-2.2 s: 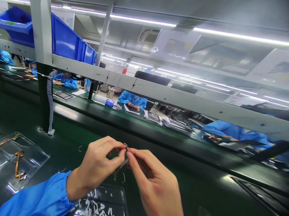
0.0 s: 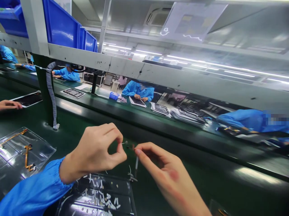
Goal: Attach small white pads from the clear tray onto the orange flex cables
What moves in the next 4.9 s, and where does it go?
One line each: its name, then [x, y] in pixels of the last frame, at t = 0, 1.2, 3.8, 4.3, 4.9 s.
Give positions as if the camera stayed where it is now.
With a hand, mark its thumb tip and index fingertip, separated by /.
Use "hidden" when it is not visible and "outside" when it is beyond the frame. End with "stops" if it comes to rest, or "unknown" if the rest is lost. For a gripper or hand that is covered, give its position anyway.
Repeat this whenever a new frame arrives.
orange flex cable: [136, 163] [124, 144] [128, 144] [126, 140] [125, 139]
left hand: [118, 142]/[120, 144] [113, 127]/[115, 131] [129, 147]/[129, 147] [130, 142]/[127, 147] [128, 138]/[129, 147]
right hand: [134, 148]/[133, 156] [122, 152]/[117, 151] unknown

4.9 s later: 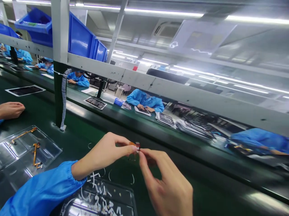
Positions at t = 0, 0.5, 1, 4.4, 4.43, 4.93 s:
orange flex cable: [135, 147] [136, 147] [132, 144] [1, 184] stops
clear plastic tray with white scraps: [99, 200] [99, 200] [99, 200] [99, 200] [99, 200] outside
left hand: [138, 147]/[138, 155] [140, 147]/[137, 154] [135, 143]/[136, 146] [55, 190]/[60, 188] [55, 190]/[60, 191] [56, 204]/[60, 195]
right hand: [142, 155]/[139, 151] [143, 154]/[141, 156] [142, 159]/[136, 159] [136, 186]/[140, 175] [137, 183]/[140, 175] [129, 207]/[128, 191]

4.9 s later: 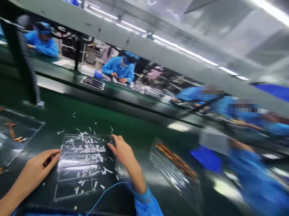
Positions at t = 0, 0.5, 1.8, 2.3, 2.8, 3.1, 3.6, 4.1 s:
clear plastic tray with white scraps: [85, 165] [90, 172] outside outside outside outside outside outside
bunch of white paper scraps: hidden [94, 130] [75, 139] [75, 140] [75, 140] [70, 161] hidden hidden
left hand: [60, 157]/[61, 152] [62, 157]/[63, 151] [13, 163]/[2, 175] [16, 159]/[10, 165] [7, 166]/[3, 168] [9, 163]/[5, 166] outside outside
right hand: [113, 144]/[112, 136] [118, 160]/[120, 154] [71, 147]/[75, 129] [64, 122]/[68, 113] [82, 144]/[81, 131] [66, 176]/[67, 149] [43, 189]/[49, 156] outside/[24, 178]

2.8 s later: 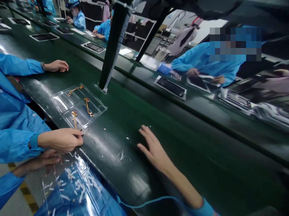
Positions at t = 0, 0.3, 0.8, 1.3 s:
clear plastic tray with white scraps: [75, 187] [73, 192] [79, 197] [74, 188]
left hand: [80, 132]/[79, 132] [82, 131]/[80, 132] [62, 161]/[70, 146] [58, 156]/[64, 140]
right hand: [137, 145]/[137, 131] [117, 167]/[120, 142] [101, 166]/[107, 140] [82, 177]/[88, 146]

